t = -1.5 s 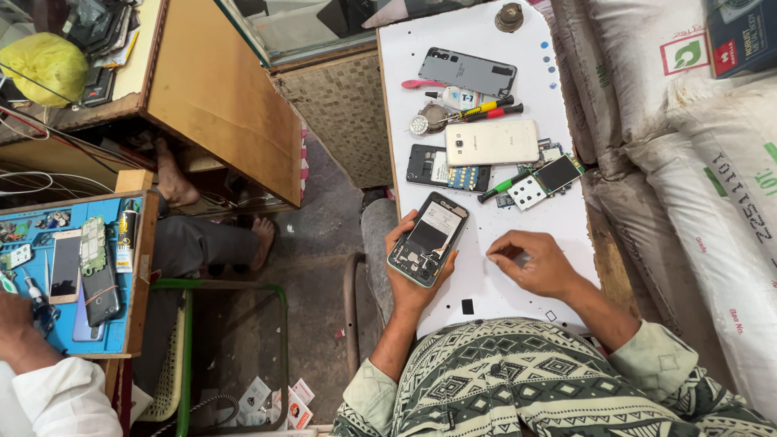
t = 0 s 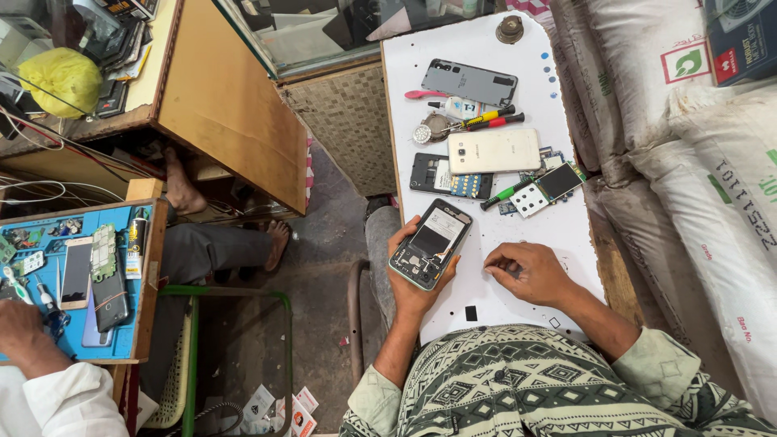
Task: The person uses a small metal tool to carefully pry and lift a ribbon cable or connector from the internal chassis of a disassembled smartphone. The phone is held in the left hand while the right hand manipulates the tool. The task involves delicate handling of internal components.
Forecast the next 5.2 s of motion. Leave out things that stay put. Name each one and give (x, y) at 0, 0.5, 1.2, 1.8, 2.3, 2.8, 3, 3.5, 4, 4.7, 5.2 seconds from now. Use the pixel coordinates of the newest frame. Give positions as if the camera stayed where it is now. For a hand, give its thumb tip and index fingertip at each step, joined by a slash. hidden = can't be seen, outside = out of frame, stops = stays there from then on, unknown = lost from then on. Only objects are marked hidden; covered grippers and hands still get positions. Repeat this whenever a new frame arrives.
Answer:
open smartphone with exposed battery: (431, 244) (417, 248) (420, 250) (438, 256) (446, 251) (445, 250) (444, 250) (442, 249) (441, 248) (435, 246) (433, 246)
small thin metal pry tool: (484, 269) (464, 224) (456, 220) (470, 226) (476, 235) (470, 255) (469, 254) (473, 226) (472, 218) stops
left hand: (459, 261)/(415, 227) (445, 268)/(400, 229) (448, 271)/(404, 233) (462, 272)/(426, 239) (470, 263)/(432, 236) (467, 262)/(431, 235) (466, 262)/(428, 236) (466, 262)/(426, 234) (466, 263)/(426, 235) (462, 260)/(419, 232) (461, 262)/(418, 230)
right hand: (490, 272)/(489, 265) (469, 224)/(470, 218) (461, 222)/(460, 217) (474, 227)/(482, 229) (480, 238)/(483, 238) (472, 257)/(474, 257) (471, 256)/(474, 254) (474, 230)/(479, 229) (474, 223)/(479, 221) stops

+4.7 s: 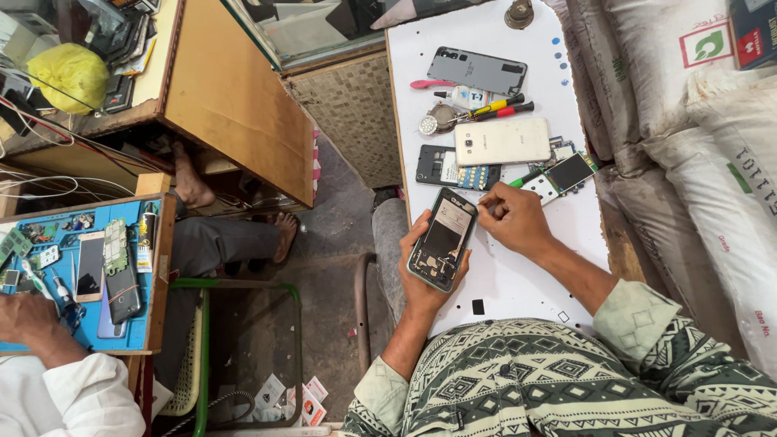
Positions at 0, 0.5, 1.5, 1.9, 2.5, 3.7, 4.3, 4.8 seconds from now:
small thin metal pry tool: (480, 205) (478, 207) (470, 231) (467, 243) (479, 211) (623, 208) (612, 230) (608, 236)
right hand: (479, 211)/(486, 207) (479, 212)/(484, 208) (475, 235)/(477, 230) (470, 247)/(471, 239) (482, 216)/(485, 211) (629, 209)/(633, 209) (620, 230)/(624, 234) (612, 236)/(618, 237)

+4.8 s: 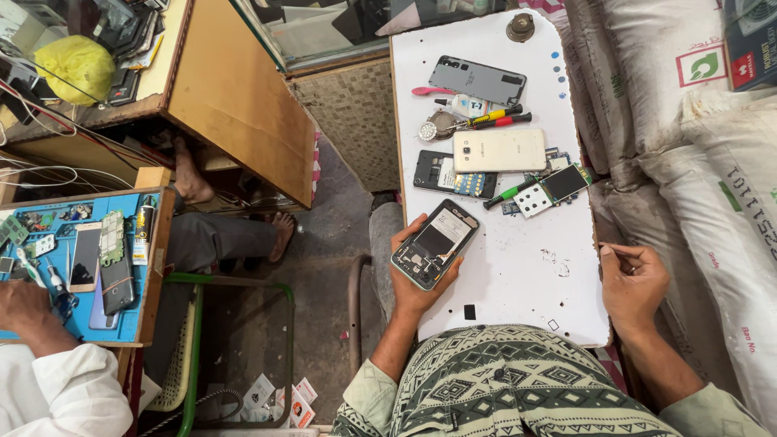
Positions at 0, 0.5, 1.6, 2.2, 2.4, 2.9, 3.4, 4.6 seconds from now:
open smartphone with exposed battery: (436, 244) (435, 245) (422, 248) stops
small thin metal pry tool: (601, 248) (598, 248) (491, 223) (457, 199) (450, 206) (443, 217) (443, 213) (457, 199)
left hand: (460, 262)/(418, 224) (459, 262)/(418, 223) (448, 271)/(405, 230) stops
right hand: (605, 248)/(610, 250) (602, 253)/(608, 256) (494, 225)/(496, 218) (463, 203)/(464, 194) (456, 212)/(455, 202) (456, 224)/(454, 221) (459, 222)/(452, 220) (464, 204)/(461, 198)

